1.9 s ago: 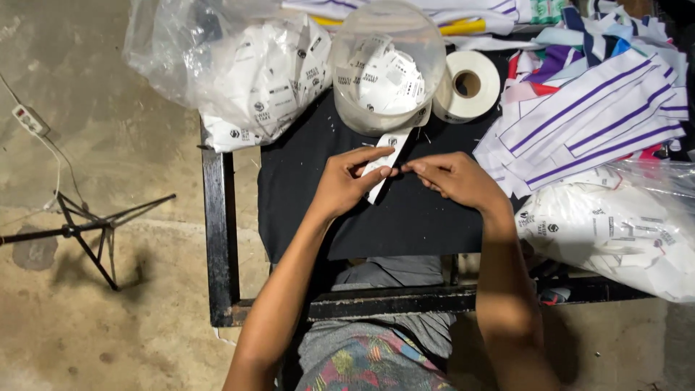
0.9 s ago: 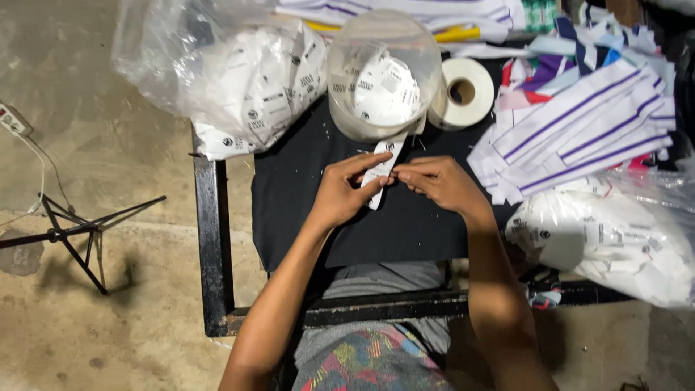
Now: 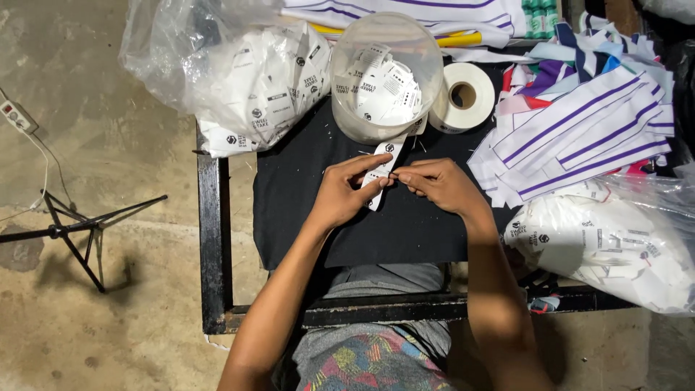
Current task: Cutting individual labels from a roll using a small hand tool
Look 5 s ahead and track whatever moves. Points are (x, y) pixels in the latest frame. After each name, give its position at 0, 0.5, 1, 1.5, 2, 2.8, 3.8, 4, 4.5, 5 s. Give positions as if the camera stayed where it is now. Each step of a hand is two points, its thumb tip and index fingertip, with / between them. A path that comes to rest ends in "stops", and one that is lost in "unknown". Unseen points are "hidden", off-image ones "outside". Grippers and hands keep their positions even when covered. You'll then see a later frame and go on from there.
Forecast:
small thread snips: (392, 177) (393, 177) (394, 176) (393, 178) (392, 175) (389, 178) (393, 177) (406, 165) (410, 164) (434, 175)
white printed label: (374, 193) (374, 194) (377, 193) (377, 193) (379, 192) (378, 192) (375, 197) (369, 196) (387, 127) (402, 95)
left hand: (387, 182)/(391, 156) (387, 183)/(393, 157) (390, 184)/(394, 158) (392, 185)/(396, 160) (391, 186)/(397, 161) (392, 187)/(399, 162) (389, 191)/(393, 157) (384, 192)/(387, 153) (413, 97)/(418, 83) (374, 67)/(406, 85)
right hand: (403, 176)/(390, 169) (401, 177)/(389, 171) (402, 176)/(389, 168) (400, 177)/(386, 170) (398, 176)/(384, 169) (396, 178)/(384, 175) (407, 180)/(393, 171) (418, 172)/(406, 164) (414, 171)/(406, 165) (405, 182)/(397, 159)

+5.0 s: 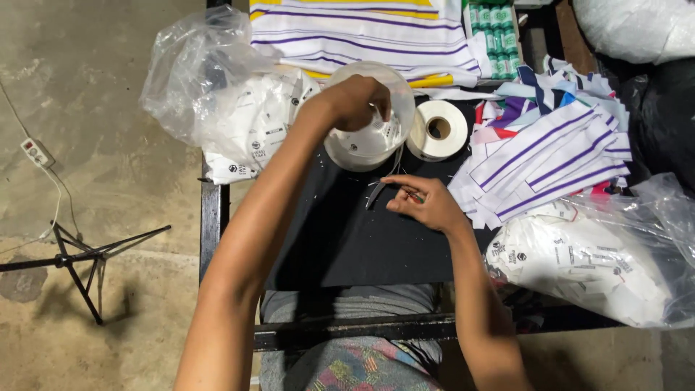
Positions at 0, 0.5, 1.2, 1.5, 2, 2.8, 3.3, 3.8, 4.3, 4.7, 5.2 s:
small thread snips: (414, 195) (382, 195) (400, 198) (397, 211) (441, 173) (406, 187) (403, 197) (386, 209) (383, 202) (394, 205) (390, 202)
white printed label: hidden hidden hidden (370, 232) (358, 225) (369, 220) (369, 222) (364, 229) (376, 213) (370, 219) (368, 220)
left hand: (357, 103)/(385, 117) (364, 167)/(374, 169) (371, 187)/(379, 172) (371, 196)/(375, 175) (375, 200)/(385, 189) (380, 213)/(379, 167) (374, 216)/(378, 194) (372, 217)/(377, 202) (379, 209)/(380, 193) (380, 212)/(382, 196) (381, 213)/(387, 194)
right hand: (388, 202)/(381, 182) (374, 199)/(377, 187) (377, 207)/(376, 195) (377, 226)/(372, 216) (425, 168)/(420, 168) (382, 193)/(384, 196) (400, 206)/(394, 207) (403, 210)/(390, 205) stops

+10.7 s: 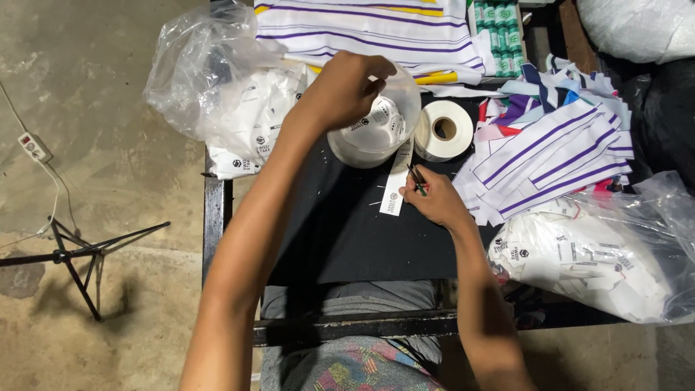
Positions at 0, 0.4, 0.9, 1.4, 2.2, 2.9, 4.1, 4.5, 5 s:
small thread snips: (417, 179) (415, 178) (430, 188) (461, 170) (384, 202) (391, 209) (387, 203) stops
roll of white printed labels: (443, 130) (443, 130) (437, 152) (435, 134) stops
white printed label: (393, 195) (398, 200) (376, 217) (358, 240) (361, 221) (357, 226) stops
left hand: (374, 85)/(393, 76) (344, 171)/(358, 170) (375, 200)/(380, 186) (362, 226)/(367, 231) (372, 210)/(375, 183) (370, 201)/(372, 181) (375, 203)/(381, 188) stops
right hand: (400, 189)/(415, 192) (400, 189)/(406, 179) (415, 205)/(416, 210) (439, 169)/(437, 174) (391, 210)/(382, 200) (398, 210)/(388, 212) (397, 206)/(385, 201) stops

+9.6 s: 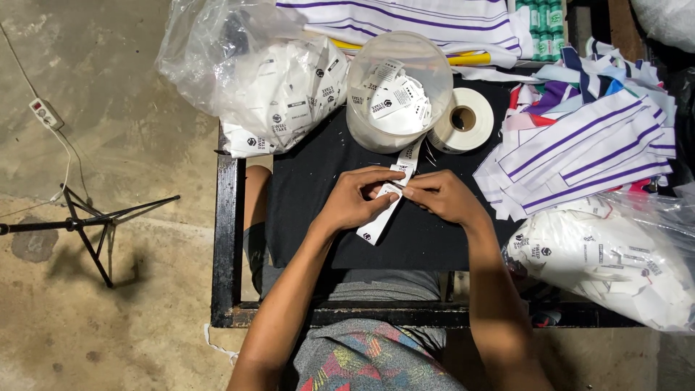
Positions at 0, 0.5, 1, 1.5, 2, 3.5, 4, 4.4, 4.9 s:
small thread snips: (400, 187) (436, 174) (431, 167) (429, 168) (418, 190) (410, 193) (396, 200) stops
roll of white printed labels: (462, 119) (462, 119) (462, 119) (462, 119) (459, 136) stops
white printed label: (377, 218) (372, 224) (402, 100) (410, 101) (403, 101) stops
left hand: (395, 195)/(403, 177) (384, 215)/(395, 193) (407, 69)/(411, 46) (396, 78)/(423, 84) (375, 172)/(382, 166) (378, 212)/(385, 192) (385, 212)/(393, 191) stops
right hand: (408, 191)/(398, 195) (416, 182)/(418, 181) (410, 175)/(422, 160) (412, 176)/(420, 160) (403, 204)/(401, 177) (421, 197)/(406, 194) (405, 207)/(393, 201) stops

